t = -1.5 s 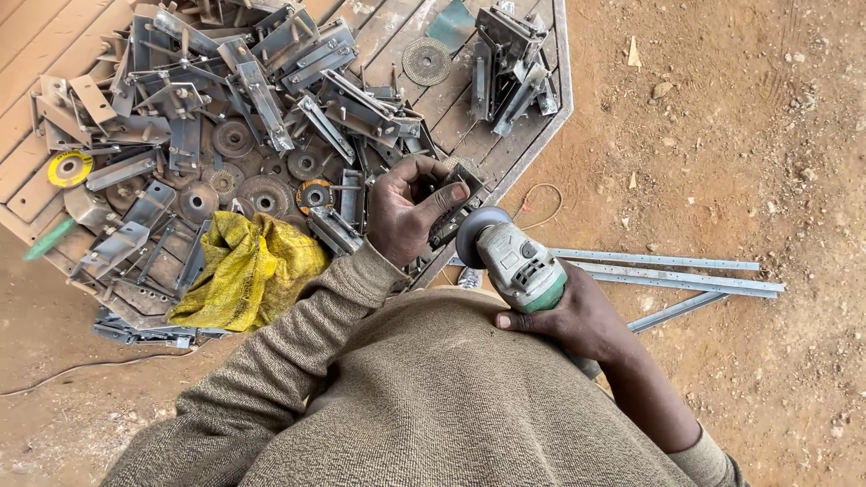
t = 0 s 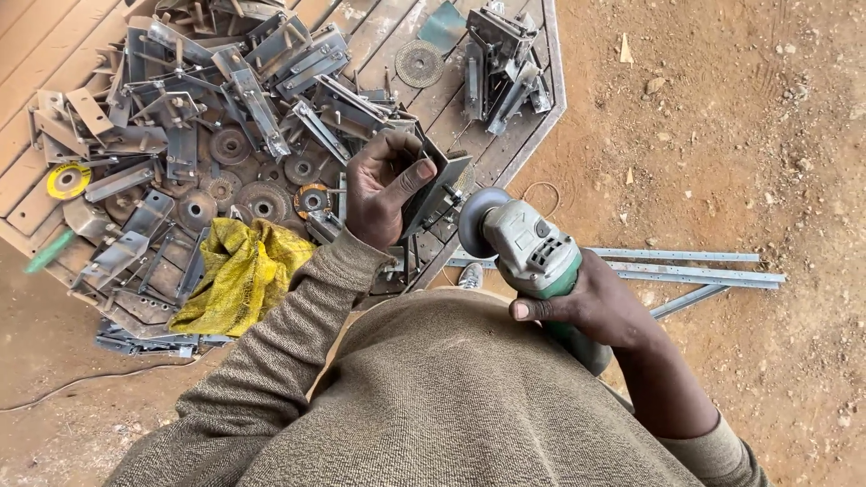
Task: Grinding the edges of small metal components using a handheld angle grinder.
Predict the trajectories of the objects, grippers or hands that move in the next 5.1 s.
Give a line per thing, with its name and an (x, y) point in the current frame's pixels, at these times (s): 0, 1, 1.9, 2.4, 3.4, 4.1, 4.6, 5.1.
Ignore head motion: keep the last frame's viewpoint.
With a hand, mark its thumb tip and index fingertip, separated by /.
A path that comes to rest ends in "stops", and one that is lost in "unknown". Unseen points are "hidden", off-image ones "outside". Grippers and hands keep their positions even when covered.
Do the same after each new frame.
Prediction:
green and grey angle grinder: (536, 257) (532, 259) (551, 265) (537, 265) (523, 268) (513, 272) (514, 279) (507, 283)
long steel angle bracket with pins: (433, 183) (443, 197) (447, 200) (441, 187) (420, 164) (434, 213) (433, 210) (439, 206)
left hand: (435, 162)/(422, 151) (417, 161)/(432, 158) (413, 156)/(434, 153) (403, 144)/(408, 135) (383, 95)/(385, 103) (421, 156)/(418, 185) (414, 148)/(413, 175) (426, 142)/(422, 169)
right hand: (510, 313)/(515, 269) (513, 316)/(506, 277) (535, 324)/(516, 289) (520, 311)/(508, 266) (500, 335)/(519, 286) (488, 322)/(524, 276) (487, 326)/(528, 281) (479, 329)/(530, 287)

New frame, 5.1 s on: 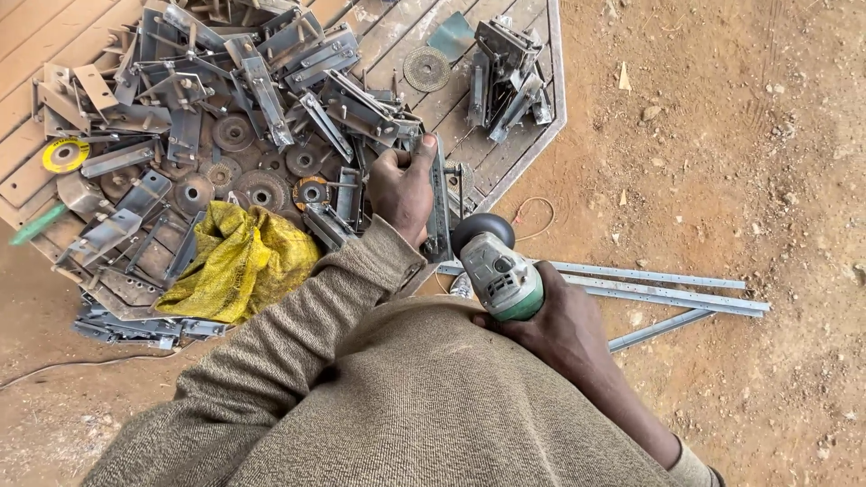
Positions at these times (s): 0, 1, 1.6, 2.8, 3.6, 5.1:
green and grey angle grinder: (502, 277) (518, 262) (517, 253) (516, 268) (506, 275) (540, 267)
long steel angle bracket with pins: (438, 200) (439, 192) (438, 190) (409, 123) (446, 157) hidden
left hand: (430, 136)/(424, 163) (421, 134)/(418, 162) (422, 129)/(421, 150) (365, 67)/(381, 74) (408, 102)/(415, 123) (354, 176)/(356, 160)
right hand: (471, 321)/(523, 284) (484, 310)/(529, 277) (476, 304)/(511, 264) (500, 322)/(506, 268) (488, 332)/(499, 282) (506, 313)/(522, 286)

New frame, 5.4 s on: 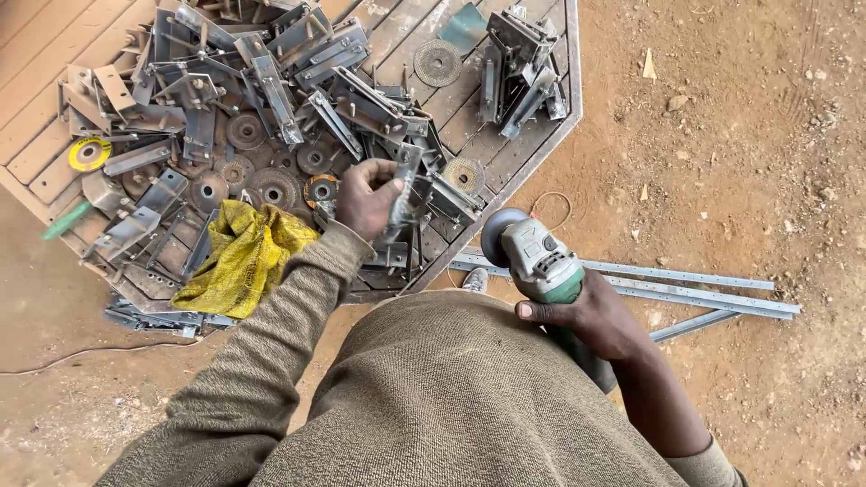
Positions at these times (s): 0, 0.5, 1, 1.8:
green and grey angle grinder: (544, 265) (630, 246) (583, 258) (568, 266)
small steel plate with pin: (405, 183) (390, 117) (477, 182) (480, 206)
left hand: (402, 187)/(406, 173) (379, 132)/(384, 126) (475, 186)/(470, 186) (483, 208)/(477, 206)
right hand: (505, 305)/(519, 282) (608, 289)/(594, 256) (551, 311)/(547, 276) (531, 319)/(534, 284)

